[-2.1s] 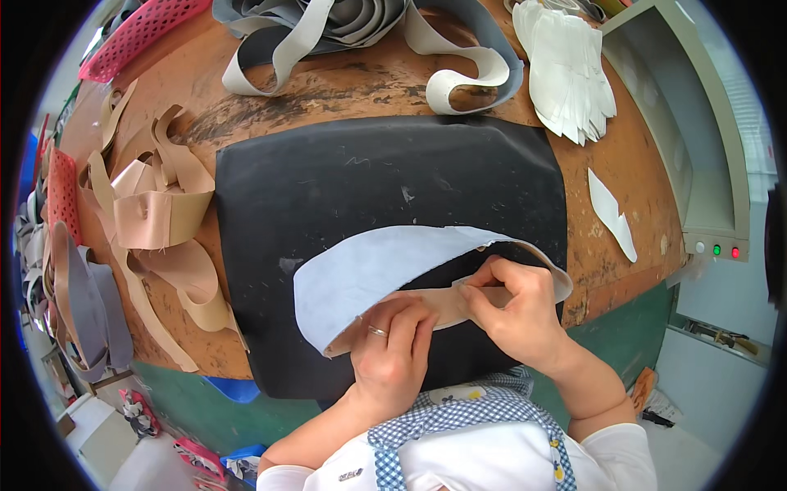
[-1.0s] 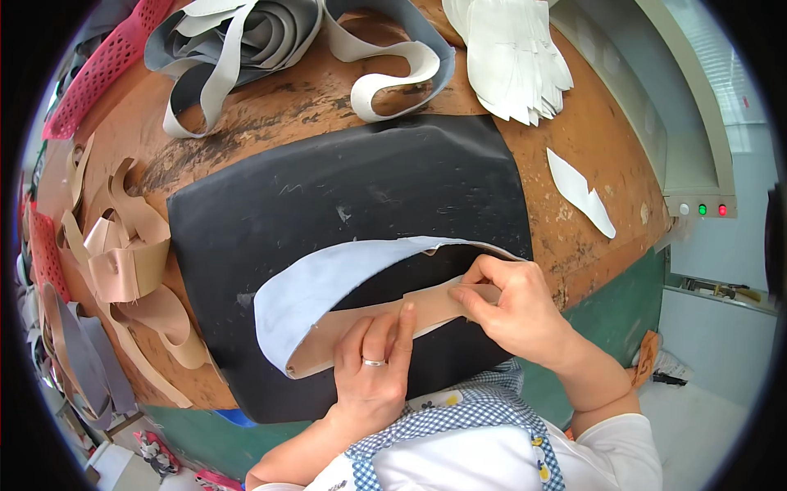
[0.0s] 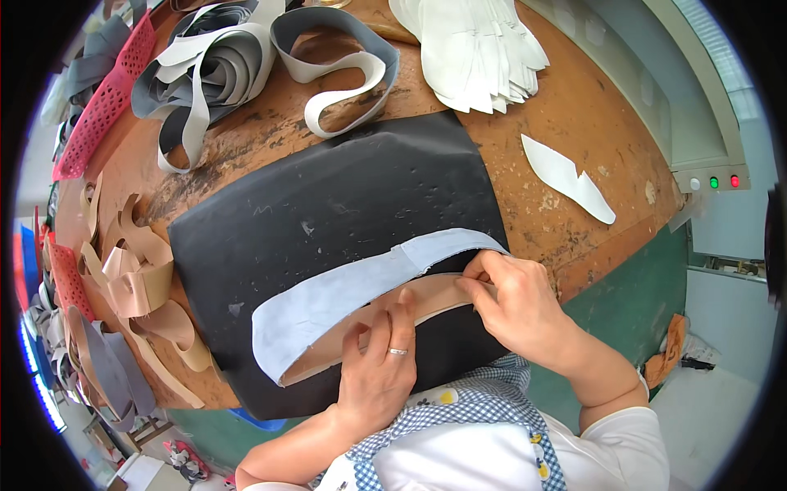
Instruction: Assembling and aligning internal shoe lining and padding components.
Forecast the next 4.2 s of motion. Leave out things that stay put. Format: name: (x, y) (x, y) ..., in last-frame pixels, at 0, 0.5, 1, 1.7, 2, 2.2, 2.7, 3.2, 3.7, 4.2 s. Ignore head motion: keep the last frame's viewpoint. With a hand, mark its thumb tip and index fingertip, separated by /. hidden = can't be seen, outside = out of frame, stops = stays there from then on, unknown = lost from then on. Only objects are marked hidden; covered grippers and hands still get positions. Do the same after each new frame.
light blue shoe upper loop with tan lining: (350, 288) (381, 297) (404, 312) (407, 299) (403, 286) (397, 270) (388, 244) (376, 272) (382, 269) (353, 334)
left hand: (393, 344)/(404, 299) (421, 345)/(428, 300) (419, 341)/(430, 296) (422, 337)/(464, 286) (424, 328)/(482, 279) (454, 315)/(496, 271) (466, 306)/(504, 262) (466, 302)/(474, 259) (371, 325)/(331, 281) (342, 281)/(338, 242)
right hand: (469, 283)/(475, 281) (480, 281)/(493, 275) (487, 274)/(490, 268) (496, 276)/(509, 282) (496, 272)/(509, 280) (495, 271)/(512, 279) (512, 259)/(512, 259) (508, 258)/(514, 246) (424, 215)/(429, 154) (360, 280)/(362, 255)

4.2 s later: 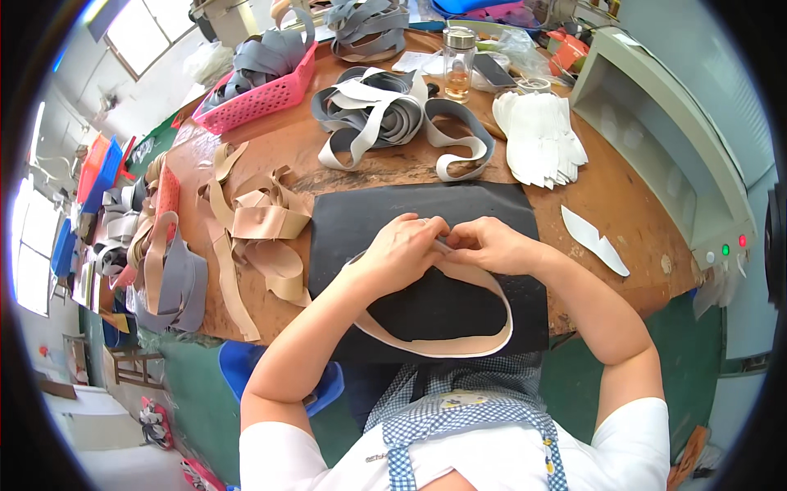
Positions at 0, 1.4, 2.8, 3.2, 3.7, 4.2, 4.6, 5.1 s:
light blue shoe upper loop with tan lining: (430, 301) (428, 284) (393, 327) (371, 335) (146, 271) hidden hidden hidden
bunch of grey-blue loops with tan lining: (170, 280) (170, 280) (170, 280) (170, 280) (179, 292) (177, 351) (294, 381) (294, 381)
left hand: (437, 260)/(444, 232) (430, 241)/(434, 232) (378, 273)/(374, 261) (358, 294)/(354, 281) (158, 305)/(145, 307) (198, 358)/(201, 356) (222, 399)/(218, 411) (323, 196)/(321, 190)
right hand: (450, 259)/(452, 251) (449, 251)/(456, 255) (393, 257)/(397, 257) (371, 274)/(374, 273) (395, 239)/(386, 228) (407, 244)/(399, 238) (405, 262)/(395, 255) (426, 271)/(418, 263)

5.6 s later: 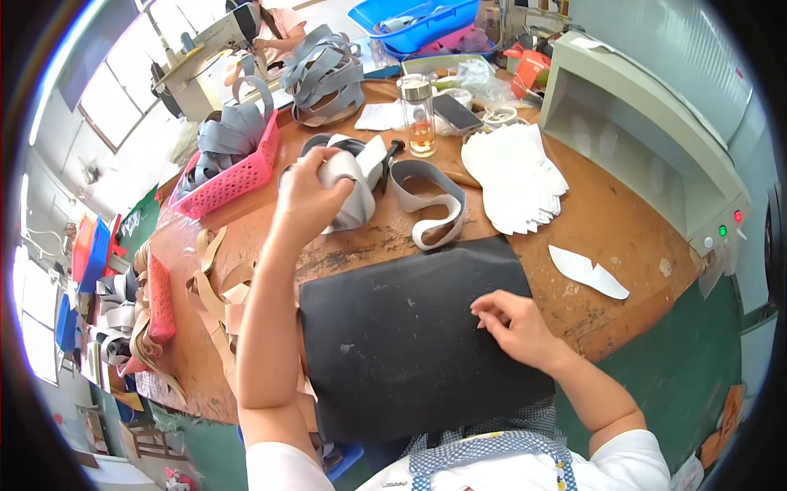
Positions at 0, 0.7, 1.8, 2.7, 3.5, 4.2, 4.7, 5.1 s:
grey and white shoe upper loop: (344, 190) (327, 315) (348, 340) (356, 332) (353, 323) stops
pile of grey and white loops: (357, 163) (328, 185) (343, 200) stops
white notched padding piece: (588, 271) (588, 271) (588, 271) (588, 271) (637, 163) (604, 138) (599, 145) hidden
left hand: (346, 182)/(337, 155) (350, 389)/(348, 379) (302, 268)/(310, 275) (289, 290)/(296, 277) (479, 385)/(486, 381) stops
right hand: (484, 317)/(478, 308) (335, 229)/(347, 198) (415, 359)/(400, 363) (446, 341)/(447, 314) (641, 164)/(642, 166) (596, 145)/(608, 146) (608, 141)/(610, 146) (609, 135)/(606, 136)

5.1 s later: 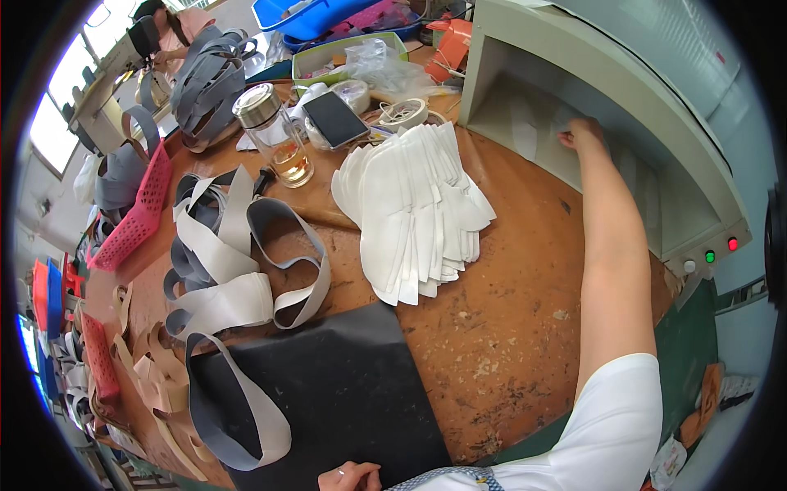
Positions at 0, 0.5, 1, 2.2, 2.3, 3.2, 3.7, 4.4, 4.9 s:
white notched padding piece: hidden (550, 308) (399, 483) (293, 453) (289, 450) (284, 443) (274, 443) (268, 443) (276, 449)
left hand: (372, 468)/(376, 466) (377, 460)/(376, 454) (394, 484)/(405, 465) (267, 452)/(278, 439) (267, 454)/(277, 439) (266, 456)/(278, 440) (267, 461)/(269, 442) (261, 466)/(262, 446) (278, 470)/(274, 446)
right hand: (569, 123)/(566, 124) (579, 271)/(572, 268) (431, 389)/(434, 378) (295, 466)/(285, 440) (291, 463)/(283, 440) (285, 458)/(277, 434) (276, 448)/(276, 434) (269, 448)/(267, 434) (283, 447)/(282, 418)

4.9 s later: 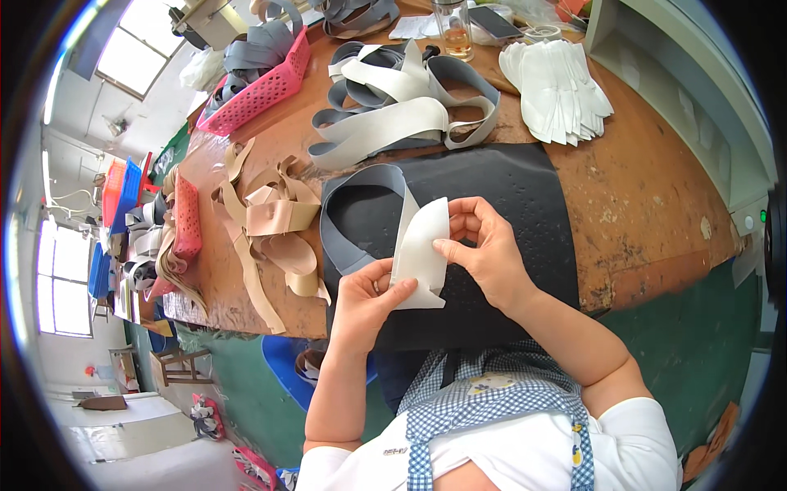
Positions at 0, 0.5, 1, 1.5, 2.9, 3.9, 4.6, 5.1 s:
grey and white shoe upper loop: (369, 223) (370, 217) (362, 222) (367, 225) (465, 225) (463, 249) (470, 235) (477, 238)
white notched padding piece: (421, 254) (404, 249) (417, 250) (411, 263) (478, 273) (455, 276) (453, 265) (465, 267)
left hand: (414, 280)/(411, 261) (395, 282)/(393, 258) (409, 278)/(405, 254) (403, 296)/(397, 264) (451, 281)/(441, 268) (465, 268)/(445, 229) (467, 253)/(448, 225) (477, 254)/(460, 223)
right hand: (435, 245)/(441, 215) (417, 243)/(416, 214) (433, 240)/(437, 211) (434, 228)/(442, 211) (480, 239)/(468, 241) (479, 308)/(469, 278) (474, 297)/(465, 272) (479, 300)/(469, 276)

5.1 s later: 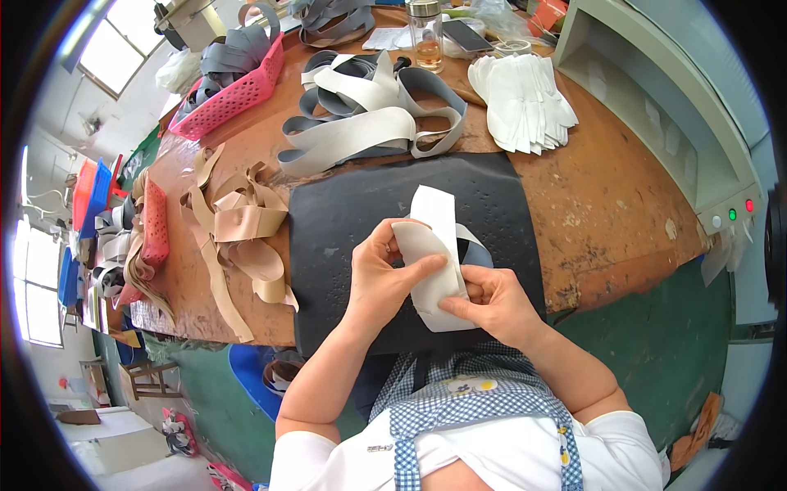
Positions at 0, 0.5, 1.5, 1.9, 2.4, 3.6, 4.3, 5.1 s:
grey and white shoe upper loop: (443, 243) (429, 246) (397, 249) (411, 237) (407, 231) (417, 267) (416, 250) (369, 268)
white notched padding piece: (430, 273) (431, 272) (419, 265) (424, 250) (412, 239) (408, 250) (401, 213) (414, 252)
left hand: (442, 259)/(426, 230) (438, 268)/(409, 234) (373, 234)/(393, 237) (426, 270)/(430, 249) (410, 256)/(406, 241) (417, 287)/(410, 256) (393, 268)/(386, 255) (283, 260)/(283, 223)
right hand: (445, 304)/(435, 281) (465, 310)/(442, 278) (436, 246)/(455, 266) (433, 206)/(453, 241) (431, 182)/(428, 227) (434, 259)/(419, 241) (413, 260)/(417, 243) (478, 256)/(462, 225)

